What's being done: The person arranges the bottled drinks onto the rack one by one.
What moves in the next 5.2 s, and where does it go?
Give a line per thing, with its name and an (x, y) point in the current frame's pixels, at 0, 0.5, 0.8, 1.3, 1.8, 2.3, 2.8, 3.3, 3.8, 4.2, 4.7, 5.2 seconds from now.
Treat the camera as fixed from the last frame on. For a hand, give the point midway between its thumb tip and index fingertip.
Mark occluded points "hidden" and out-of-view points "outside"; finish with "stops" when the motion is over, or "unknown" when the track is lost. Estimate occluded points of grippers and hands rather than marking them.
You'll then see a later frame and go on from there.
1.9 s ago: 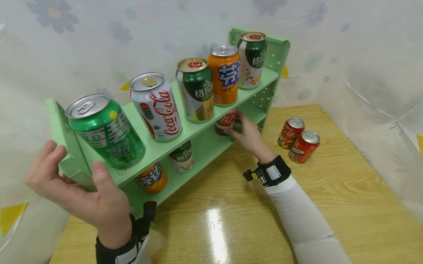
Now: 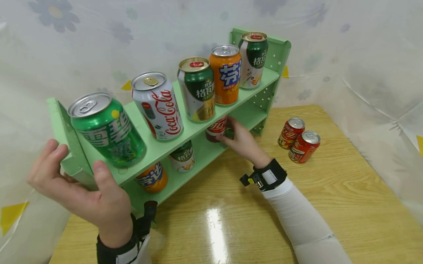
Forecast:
red Coca-Cola can: (216, 129) (210, 134) (208, 136) stops
right hand: (221, 126) (216, 131) (213, 133) (212, 135) (213, 135) (212, 135) (212, 135) (235, 121) (277, 119) (303, 123) (307, 137) (306, 140)

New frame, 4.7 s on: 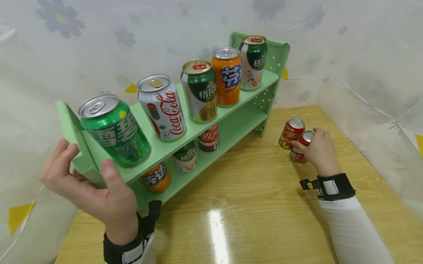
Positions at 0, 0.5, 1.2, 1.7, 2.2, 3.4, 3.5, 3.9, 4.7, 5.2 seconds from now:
red Coca-Cola can: (301, 147) (300, 147) (301, 149) (298, 146) (286, 128) (243, 117) (242, 117) (238, 118) stops
right hand: (307, 137) (306, 140) (306, 142) (300, 138) (287, 120) (249, 110) (247, 108) (241, 105) (236, 105) (237, 105)

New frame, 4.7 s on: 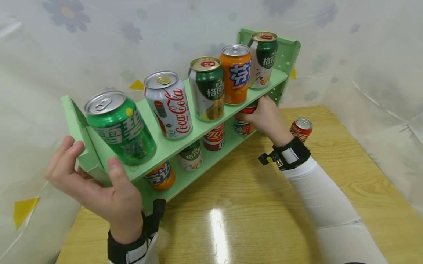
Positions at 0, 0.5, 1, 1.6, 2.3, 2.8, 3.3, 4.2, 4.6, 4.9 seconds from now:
right hand: (242, 104) (244, 104) (247, 113) (248, 113) (248, 113) (249, 113) (249, 115) (245, 116) stops

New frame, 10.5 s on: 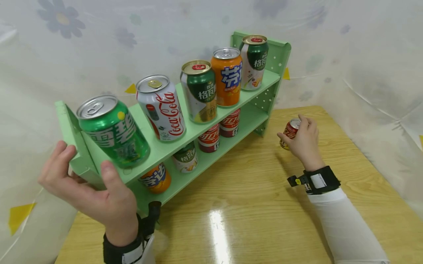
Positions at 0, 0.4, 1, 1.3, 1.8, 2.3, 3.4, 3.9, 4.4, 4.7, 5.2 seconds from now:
red and yellow Coca-Cola can: (291, 133) (292, 134) (293, 134) (293, 134) (293, 134) (292, 131) (275, 115) (265, 115) (261, 113) (257, 113) (255, 114)
right hand: (293, 124) (299, 126) (297, 130) (298, 130) (298, 130) (297, 127) (279, 110) (269, 110) (264, 107) (261, 107) (259, 108)

